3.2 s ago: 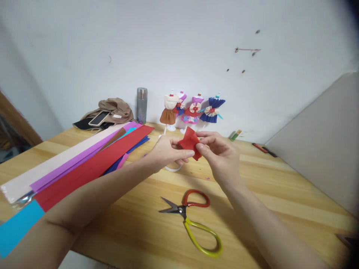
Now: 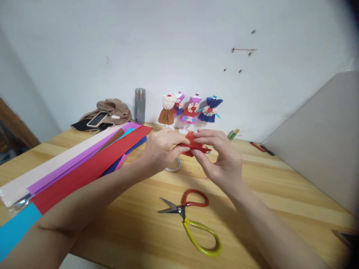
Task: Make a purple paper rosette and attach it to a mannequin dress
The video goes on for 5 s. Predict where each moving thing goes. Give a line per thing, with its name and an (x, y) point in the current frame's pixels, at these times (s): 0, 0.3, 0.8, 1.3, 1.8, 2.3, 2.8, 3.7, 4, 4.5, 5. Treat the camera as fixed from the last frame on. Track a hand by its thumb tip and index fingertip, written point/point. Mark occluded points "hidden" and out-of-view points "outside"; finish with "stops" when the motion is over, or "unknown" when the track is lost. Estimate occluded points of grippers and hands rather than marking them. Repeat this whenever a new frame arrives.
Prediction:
small folded red paper: (194, 143) (196, 139) (197, 138) (196, 136) (197, 139) (197, 140) (198, 143) (190, 153) (188, 155) (186, 160) (185, 157)
left hand: (186, 144)/(189, 147) (183, 141)/(186, 143) (184, 140)/(187, 142) (182, 139)/(184, 138) (182, 141)/(189, 144) (184, 141)/(189, 144) (190, 144)/(190, 145) (188, 147)/(186, 146) (193, 143)/(188, 150) (190, 152)/(186, 155) (182, 151)/(177, 155)
right hand: (194, 148)/(191, 145) (217, 134)/(211, 122) (213, 139)/(210, 128) (205, 144)/(208, 131) (196, 146)/(200, 140) (193, 148)/(199, 144) (196, 145)/(201, 145) (189, 148)/(193, 149) (188, 148)/(193, 150) (183, 152)/(189, 154) (190, 148)/(195, 152)

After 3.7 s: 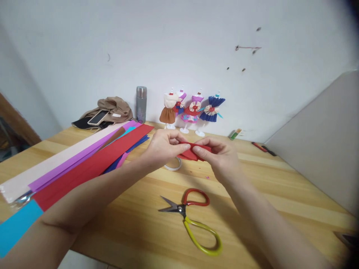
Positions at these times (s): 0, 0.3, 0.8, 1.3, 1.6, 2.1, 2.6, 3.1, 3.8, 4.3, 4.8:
small folded red paper: (192, 152) (190, 154) (187, 159) (187, 156) (186, 152) (185, 151) (184, 150) (186, 150) (186, 155) (180, 146) (186, 142)
left hand: (190, 146)/(188, 145) (195, 142)/(190, 149) (192, 151)/(187, 154) (184, 150)/(179, 154) (182, 148)/(178, 151) (182, 145)/(178, 149) (180, 144)/(178, 149) (180, 144)/(178, 148) (190, 151)/(189, 153) (181, 127)/(186, 156) (187, 145)/(183, 150)
right hand: (191, 147)/(195, 148) (190, 147)/(195, 149) (185, 150)/(191, 153) (192, 148)/(197, 151) (202, 137)/(202, 141) (198, 140)/(201, 142) (199, 140)/(200, 142) (198, 141)/(201, 143) (189, 150)/(192, 155) (192, 148)/(187, 151) (195, 146)/(194, 132)

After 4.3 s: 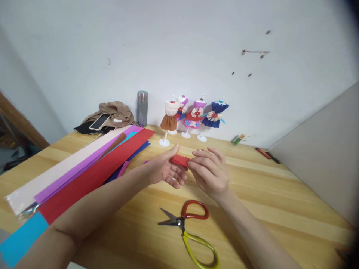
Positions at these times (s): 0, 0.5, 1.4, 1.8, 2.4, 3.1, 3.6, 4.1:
small folded red paper: (181, 161) (187, 156) (191, 166) (180, 179) (167, 193) stops
purple paper rosette: (147, 162) (147, 162) (147, 162) (147, 162) (174, 159) (176, 160) (180, 151) (178, 147)
left hand: (182, 142)/(187, 171) (188, 161)/(184, 164) (161, 155)/(162, 155) (148, 159)/(148, 158) (165, 160)/(165, 159) (178, 166)/(179, 172) (173, 139)/(179, 157) (182, 148)/(178, 150)
right hand: (192, 164)/(188, 167) (196, 160)/(195, 146) (187, 164)/(187, 158) (177, 178)/(175, 174) (176, 168)/(174, 160) (178, 155)/(175, 159) (182, 148)/(179, 146) (181, 145)/(180, 144)

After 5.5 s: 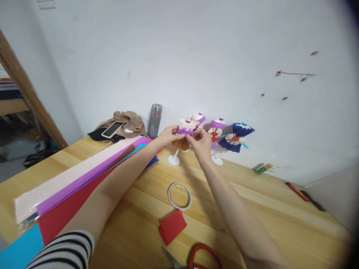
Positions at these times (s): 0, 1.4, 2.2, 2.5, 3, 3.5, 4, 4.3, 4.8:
small folded red paper: (172, 226) (172, 226) (172, 226) (172, 226) (172, 226) (172, 226) (178, 221) stops
left hand: (188, 136)/(185, 133) (188, 136)/(187, 128) (188, 137)/(186, 132) (187, 138)/(185, 125) (170, 136)/(168, 128) (166, 218)/(160, 217) (171, 218)/(171, 220) (175, 217)/(180, 211) (174, 231)/(175, 218)
right hand: (186, 134)/(192, 135) (187, 136)/(188, 131) (188, 137)/(187, 133) (189, 137)/(193, 135) (188, 165)/(188, 166) (182, 214)/(174, 208) (183, 211)/(179, 195) (179, 223)/(176, 202) (178, 229)/(170, 214)

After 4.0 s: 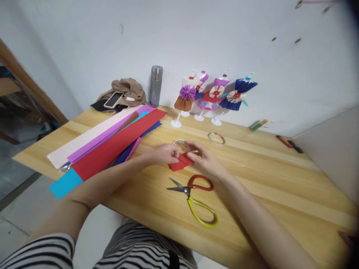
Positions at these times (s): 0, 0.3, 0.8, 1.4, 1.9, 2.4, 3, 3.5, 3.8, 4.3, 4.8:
small folded red paper: (181, 161) (180, 162) (181, 163) (185, 155) (182, 157) (183, 163) (184, 166) (183, 158) (185, 154) (190, 158) (189, 162)
purple paper rosette: (187, 93) (187, 93) (187, 93) (187, 93) (187, 93) (187, 93) (181, 108) stops
mini mannequin in cream and brown dress: (186, 98) (186, 98) (186, 98) (186, 98) (186, 98) (186, 97) (181, 114) stops
left hand: (175, 161)/(176, 162) (179, 159)/(183, 155) (178, 168)/(178, 162) (186, 159)/(185, 154) (183, 155)/(182, 157) (182, 159)/(181, 162) (184, 163)/(182, 164) (184, 154)/(181, 155) (187, 152)/(185, 151) (188, 163)/(188, 153) (183, 159)/(184, 161)
right hand: (185, 153)/(182, 144) (182, 160)/(179, 149) (181, 167)/(175, 159) (181, 161)/(189, 162) (183, 157)/(186, 160) (172, 115)/(173, 112) (168, 137)/(172, 142) (185, 140)/(181, 145) (185, 160)/(181, 152) (196, 160)/(192, 160) (201, 160)/(197, 152)

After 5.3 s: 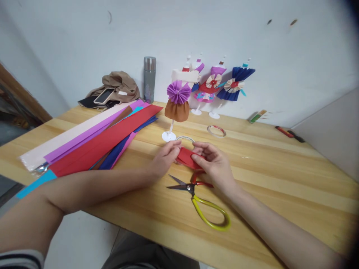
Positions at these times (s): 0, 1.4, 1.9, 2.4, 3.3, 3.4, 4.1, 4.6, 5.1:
left hand: (181, 148)/(183, 144) (189, 151)/(184, 161) (185, 150)/(184, 160) (191, 162)/(190, 159) (187, 160)/(186, 163) (187, 161)/(186, 163) (192, 162)/(186, 159) (187, 159)/(183, 158) (192, 161)/(186, 159)
right hand: (190, 156)/(192, 145) (191, 155)/(192, 146) (192, 160)/(190, 156) (190, 159)/(189, 156) (193, 156)/(189, 157) (192, 157)/(188, 158) (189, 164)/(183, 162) (192, 153)/(188, 158) (188, 156)/(189, 160)

